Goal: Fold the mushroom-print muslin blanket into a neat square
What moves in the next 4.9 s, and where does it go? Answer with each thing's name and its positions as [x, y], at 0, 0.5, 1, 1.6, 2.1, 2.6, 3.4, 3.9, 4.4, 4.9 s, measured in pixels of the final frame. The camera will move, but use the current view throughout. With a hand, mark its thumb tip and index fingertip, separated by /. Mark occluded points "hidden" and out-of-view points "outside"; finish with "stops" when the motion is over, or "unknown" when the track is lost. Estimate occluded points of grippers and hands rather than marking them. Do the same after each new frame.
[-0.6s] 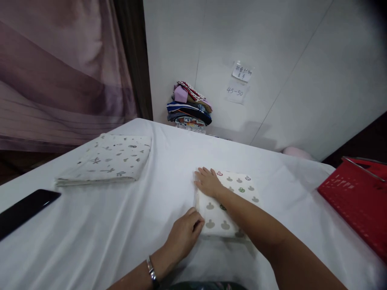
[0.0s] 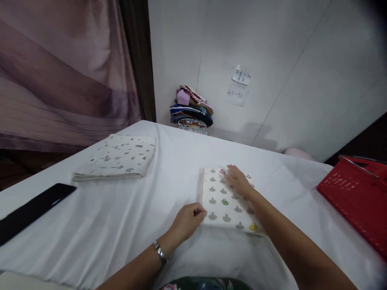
mushroom-print muslin blanket: [231, 199] [234, 199] [240, 187] [242, 185] [241, 184] [240, 185] [241, 184] [241, 185] [239, 182] [239, 186]
left hand: [205, 212]/[204, 218] [208, 201]/[201, 202] [218, 195]/[212, 187] [219, 186]/[212, 187] [216, 166]/[212, 172] [214, 166]/[211, 170] [226, 174]/[222, 165] [226, 174]/[223, 165] [238, 206]/[238, 189] [233, 212]/[234, 192]
right hand: [226, 175]/[226, 167] [253, 191]/[259, 185] [255, 177]/[261, 168] [224, 211]/[219, 196] [219, 210]/[214, 197] [219, 210]/[213, 199] [219, 211]/[213, 198] [221, 221]/[215, 205] [270, 207]/[274, 196] [271, 206]/[266, 196]

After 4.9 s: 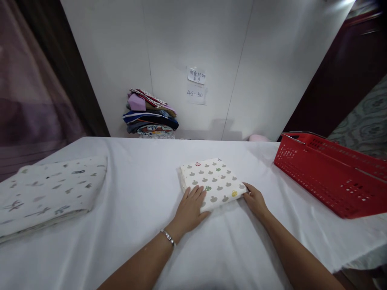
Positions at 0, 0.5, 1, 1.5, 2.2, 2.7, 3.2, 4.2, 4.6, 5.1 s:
left hand: [210, 212]/[208, 191] [210, 212]/[209, 192] [210, 212]/[208, 192] [211, 213]/[208, 192] [212, 213]/[207, 190] [210, 214]/[207, 191] [211, 213]/[207, 192] [190, 205]/[192, 185] [176, 201]/[176, 195] [178, 203]/[180, 203]
right hand: [243, 192]/[238, 184] [244, 194]/[242, 185] [226, 200]/[223, 188] [194, 178]/[192, 172] [181, 178]/[181, 169] [182, 176]/[182, 168] unknown

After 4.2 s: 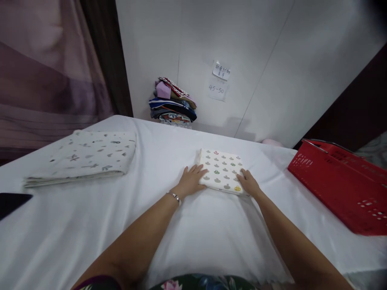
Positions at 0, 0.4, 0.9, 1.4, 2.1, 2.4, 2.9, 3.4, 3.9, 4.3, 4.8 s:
left hand: [205, 187]/[207, 170] [193, 180]/[193, 176] [197, 182]/[197, 183] [201, 186]/[196, 186] [202, 179]/[197, 177] [202, 180]/[197, 176] [206, 170]/[198, 168] [204, 171]/[196, 169] [205, 171]/[196, 168] [204, 171]/[198, 169] [211, 176]/[204, 174]
right hand: [238, 175]/[240, 169] [218, 181]/[213, 176] [214, 185]/[208, 178] [215, 185]/[209, 176] [213, 186]/[209, 176] [216, 186]/[206, 176] [213, 186]/[205, 177] [211, 186]/[205, 178] [213, 188]/[206, 179] [245, 172]/[246, 168] [246, 175]/[248, 166]

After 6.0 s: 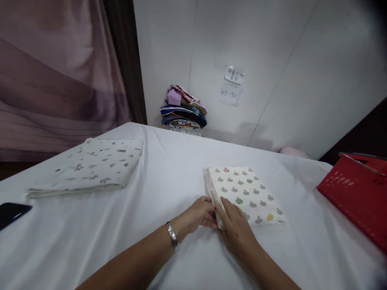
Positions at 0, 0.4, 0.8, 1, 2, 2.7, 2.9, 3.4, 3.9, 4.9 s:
mushroom-print muslin blanket: [243, 194] [243, 194] [242, 194] [242, 194] [240, 193] [243, 194] [242, 194] [246, 209] [240, 212] [238, 211]
left hand: [219, 210]/[216, 203] [205, 182]/[203, 183] [213, 170]/[209, 173] [211, 168]/[208, 171] [212, 165]/[207, 165] [229, 179]/[225, 168] [230, 179]/[225, 168] [228, 191]/[217, 180] [225, 193]/[214, 179] [224, 195]/[211, 182]
right hand: [230, 226]/[216, 203] [230, 223]/[221, 201] [230, 225]/[217, 205] [227, 223]/[214, 208] [217, 221]/[211, 207] [215, 220]/[211, 206] [216, 221]/[211, 206] [249, 262]/[235, 247] [237, 188]/[236, 176] [252, 188]/[259, 185]

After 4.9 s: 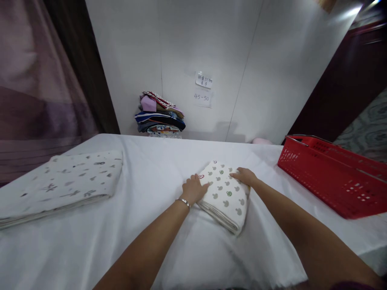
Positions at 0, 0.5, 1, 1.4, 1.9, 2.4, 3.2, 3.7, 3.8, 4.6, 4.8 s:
mushroom-print muslin blanket: [223, 194] [220, 188] [219, 187] [219, 182] [220, 183] [220, 183] [219, 182] [219, 182] stops
left hand: [209, 183]/[197, 176] [199, 190]/[194, 192] [195, 192]/[193, 191] [197, 191]/[194, 195] [217, 205]/[218, 193] [218, 206]/[219, 195] [216, 205]/[218, 196] [215, 206]/[217, 197] [215, 207]/[218, 197] [211, 198]/[209, 203] [208, 199]/[205, 204]
right hand: [231, 173]/[236, 170] [214, 163]/[215, 158] [193, 175]/[195, 168] [214, 221]/[211, 200] [253, 205]/[248, 199] [247, 210]/[245, 199] [247, 211]/[242, 197] [249, 213]/[244, 201] [250, 213]/[244, 201] [233, 210]/[229, 195] [225, 190]/[225, 178]

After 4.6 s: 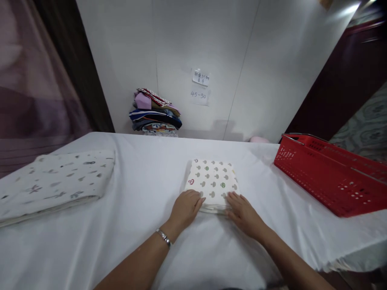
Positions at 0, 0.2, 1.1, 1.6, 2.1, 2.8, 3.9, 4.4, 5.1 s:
left hand: [203, 199]/[202, 204] [201, 199]/[198, 204] [196, 195]/[190, 187] [196, 199]/[193, 190] [196, 199]/[193, 190] [196, 197]/[193, 189] [199, 198]/[196, 191] [196, 202]/[199, 199] [196, 202]/[199, 199]
right hand: [226, 210]/[223, 195] [219, 189]/[219, 177] [234, 184]/[236, 174] [196, 171]/[195, 164] [190, 169]/[191, 163] [212, 166]/[214, 161] [236, 177]/[240, 168] [219, 180]/[216, 170] [223, 193]/[221, 184]

